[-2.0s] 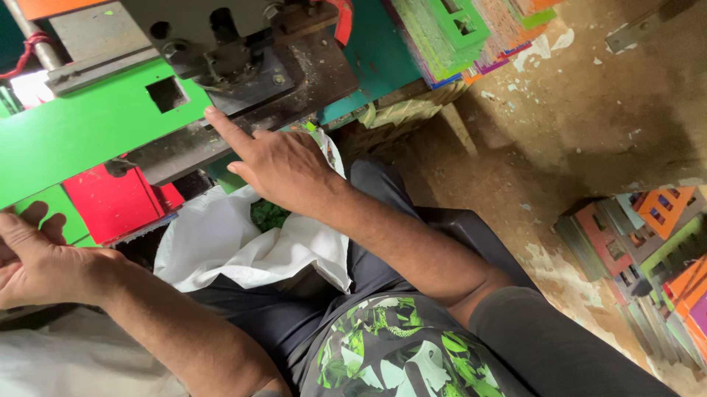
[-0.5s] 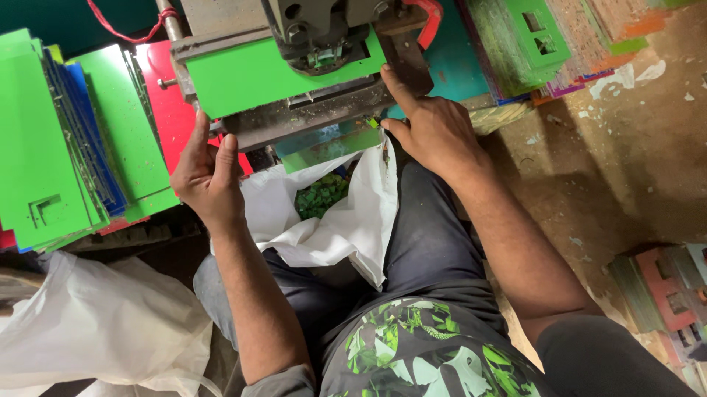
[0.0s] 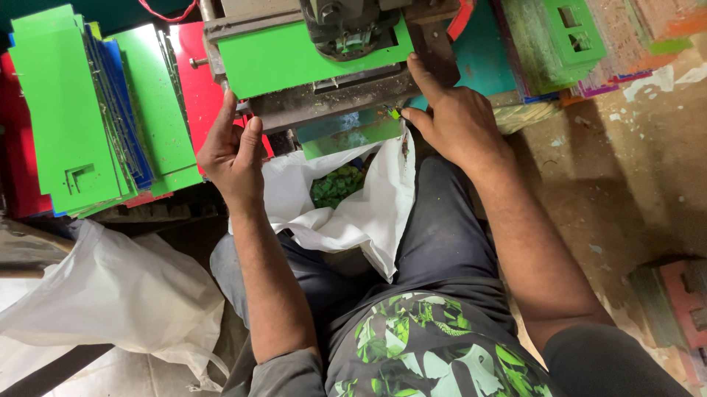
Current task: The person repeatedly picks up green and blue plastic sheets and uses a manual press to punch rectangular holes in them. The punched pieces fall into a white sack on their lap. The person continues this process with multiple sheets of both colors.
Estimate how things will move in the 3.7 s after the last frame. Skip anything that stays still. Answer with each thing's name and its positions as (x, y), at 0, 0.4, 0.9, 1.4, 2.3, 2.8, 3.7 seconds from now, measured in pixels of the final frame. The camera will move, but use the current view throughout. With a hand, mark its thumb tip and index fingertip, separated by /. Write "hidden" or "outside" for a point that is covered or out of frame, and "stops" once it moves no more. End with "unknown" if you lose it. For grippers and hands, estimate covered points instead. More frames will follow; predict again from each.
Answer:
left hand: (259, 120)/(229, 91) (257, 120)/(227, 91) (256, 120)/(227, 92) (254, 119)/(226, 92) (228, 91)/(224, 81) (225, 77)/(227, 79) (226, 77)/(229, 85)
right hand: (407, 117)/(416, 55) (405, 117)/(416, 55) (404, 116)/(418, 51) (407, 115)/(419, 50) (398, 94)/(404, 48) (394, 58)/(385, 29) (391, 59)/(380, 31)

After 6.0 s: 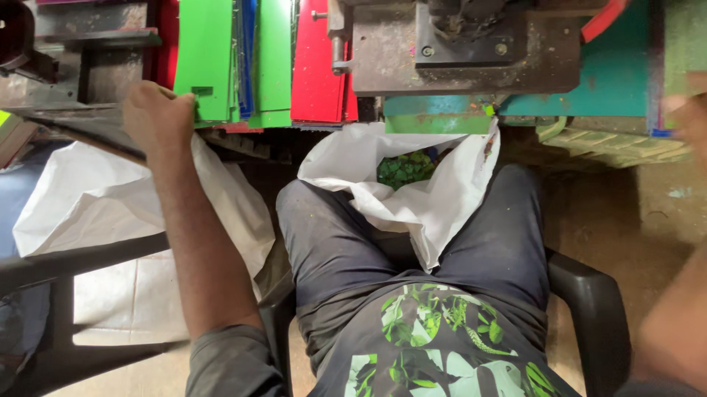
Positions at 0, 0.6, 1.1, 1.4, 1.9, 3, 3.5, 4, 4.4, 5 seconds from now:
green plastic sheet: (205, 50) (289, 52) (319, 60) (319, 78) (315, 59) (388, 29) (402, 26) (395, 25) stops
left hand: (187, 95)/(172, 98) (295, 126)/(298, 121) (265, 107)/(270, 95) (225, 68)/(238, 69) (229, 68)/(236, 64) (312, 57)/(299, 40) (333, 54)/(321, 39) (328, 52)/(319, 37) stops
right hand: (632, 138)/(644, 119) (351, 149)/(353, 124) (408, 97)/(391, 100) (409, 89)/(394, 92) (419, 97)/(421, 63) (481, 86)/(486, 53) (499, 90)/(504, 50) (502, 86)/(512, 46) stops

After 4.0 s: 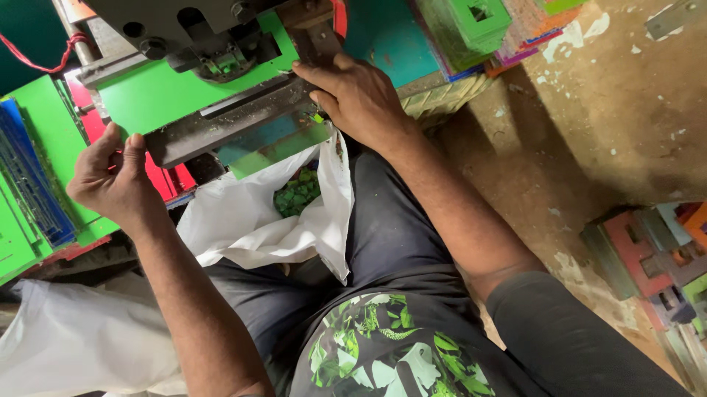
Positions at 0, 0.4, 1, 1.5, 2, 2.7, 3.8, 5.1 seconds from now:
green plastic sheet: (197, 79) (187, 87) (180, 92) (178, 95) (175, 95) (172, 95) (178, 98) (475, 21)
left hand: (138, 138)/(117, 129) (134, 142)/(109, 132) (133, 141)/(107, 133) (133, 142)/(103, 133) (130, 141)/(101, 132) (131, 139)/(103, 128) (118, 124)/(117, 119) (282, 171)/(259, 139)
right hand: (313, 97)/(296, 62) (311, 97)/(292, 63) (312, 99)/(294, 64) (310, 100)/(293, 65) (308, 100)/(291, 64) (306, 98)/(290, 64) (287, 74)/(273, 59) (468, 35)/(488, 13)

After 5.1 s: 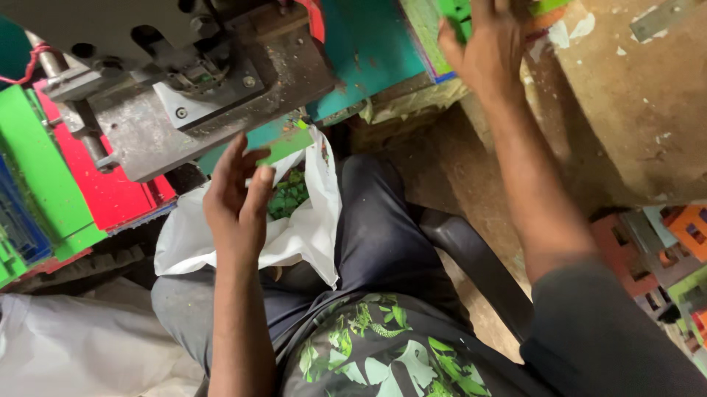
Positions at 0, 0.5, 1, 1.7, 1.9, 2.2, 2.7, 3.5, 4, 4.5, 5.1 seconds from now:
green plastic sheet: (455, 13) hidden hidden hidden hidden (393, 12) stops
green plastic sheet: outside outside outside outside (10, 198) (46, 189) (100, 158) (91, 132) (94, 130) (187, 86) (196, 57)
left hand: (266, 170)/(242, 139) outside outside outside (53, 257)/(57, 256) (137, 229)/(134, 225) (14, 207)/(29, 204) (15, 177)/(42, 180) (2, 203)/outside (113, 161)/(95, 146) (125, 149)/(99, 139)
right hand: (450, 28)/(469, 5) (426, 20)/(437, 8) (389, 96)/(389, 85) (297, 198)/(284, 178) (226, 243)/(204, 207) (172, 211)/(175, 215) (192, 143)/(188, 116) (202, 165)/(179, 126) (214, 165)/(194, 115) (298, 131)/(277, 74) (291, 112)/(276, 59)

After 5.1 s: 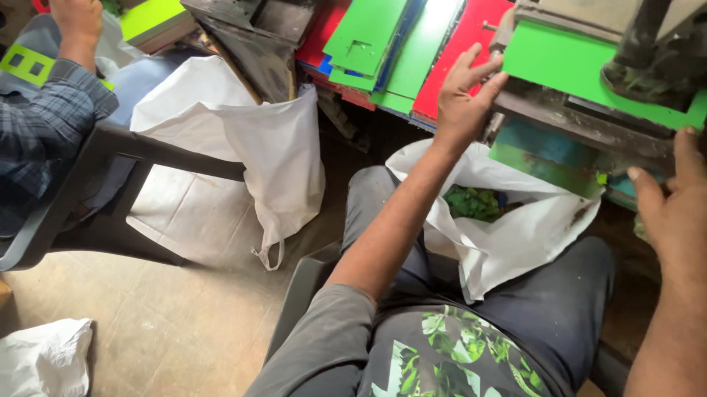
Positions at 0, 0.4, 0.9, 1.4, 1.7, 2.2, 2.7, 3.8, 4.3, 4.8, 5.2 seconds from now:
green plastic sheet: (602, 75) (607, 73) (606, 86) (591, 82) (593, 82) (605, 88) (604, 88) (574, 160) (607, 215) outside outside
left hand: (503, 80)/(498, 60) (510, 81)/(508, 59) (504, 83)/(500, 65) (488, 78)/(490, 59) (485, 77)/(486, 58) (489, 74)/(495, 59) (499, 63)/(500, 57) (469, 136)/(467, 126) (480, 186)/(484, 175) (476, 238)/(478, 230) (460, 178)/(458, 165)
right hand: (633, 174)/(688, 136) (644, 175)/(699, 138) (628, 183)/(684, 138) (607, 182)/(665, 142) (608, 180)/(666, 139) (657, 147)/(679, 134) (648, 136)/(662, 116) (602, 219)/(617, 203) (616, 291)/(661, 281) outside outside

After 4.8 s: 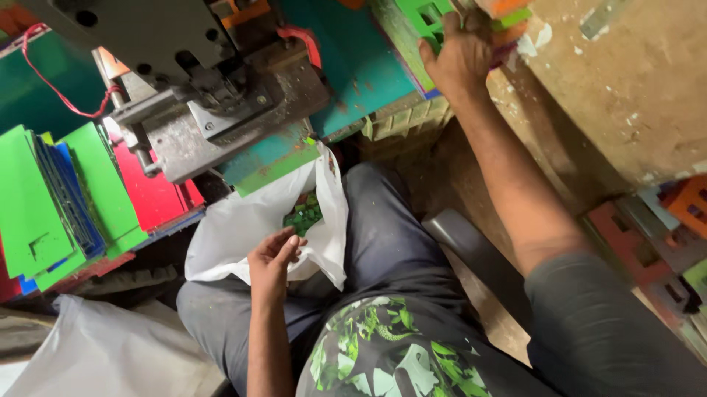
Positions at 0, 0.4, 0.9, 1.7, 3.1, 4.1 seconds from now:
green plastic sheet: (429, 17) (472, 2) hidden hidden (350, 53) (350, 53)
green plastic sheet: (28, 204) (28, 204) (28, 204) (32, 238) (110, 161) (153, 125)
left hand: (293, 240)/(292, 230) (211, 234)/(203, 224) (8, 270)/outside outside (7, 217)/(16, 210) (86, 175)/(51, 166)
right hand: (423, 45)/(448, 24) (422, 18)/(436, 16) (417, 54)/(422, 47) (292, 192)/(280, 179) (204, 174)/(177, 149) (235, 146)/(219, 117)

